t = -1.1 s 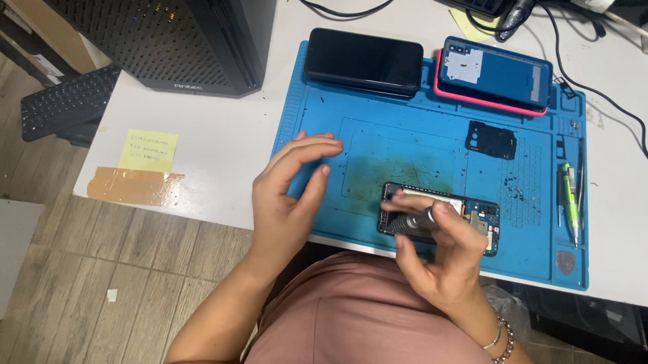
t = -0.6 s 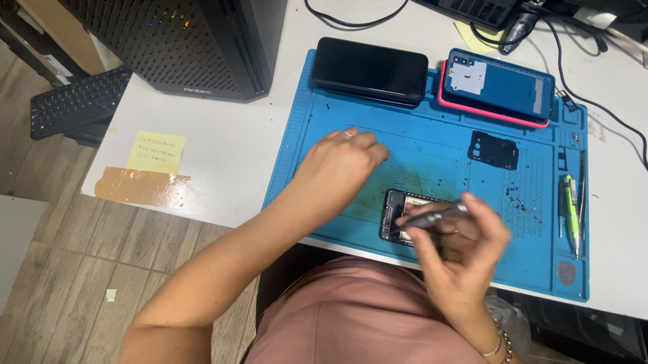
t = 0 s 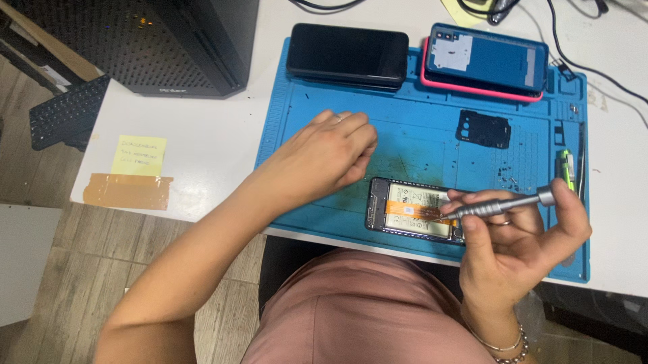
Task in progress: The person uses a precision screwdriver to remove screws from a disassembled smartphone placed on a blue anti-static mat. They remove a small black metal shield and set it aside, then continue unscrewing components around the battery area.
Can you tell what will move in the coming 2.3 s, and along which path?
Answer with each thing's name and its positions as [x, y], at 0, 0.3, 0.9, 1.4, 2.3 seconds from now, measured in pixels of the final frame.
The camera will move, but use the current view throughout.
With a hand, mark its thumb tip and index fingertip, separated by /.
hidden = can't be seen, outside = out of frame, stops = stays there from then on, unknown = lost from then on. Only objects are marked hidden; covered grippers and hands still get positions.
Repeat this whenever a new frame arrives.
silver precision screwdriver: [496, 206] [494, 204] [486, 205] [478, 205] [468, 202]
left hand: [363, 158]/[362, 153] [349, 190]/[355, 188] [362, 186]/[364, 188] [349, 146]/[349, 148] [362, 123]/[366, 119]
right hand: [467, 212]/[555, 189] [468, 212]/[549, 184] [460, 214]/[535, 184] [454, 214]/[527, 184] [443, 211]/[512, 187]

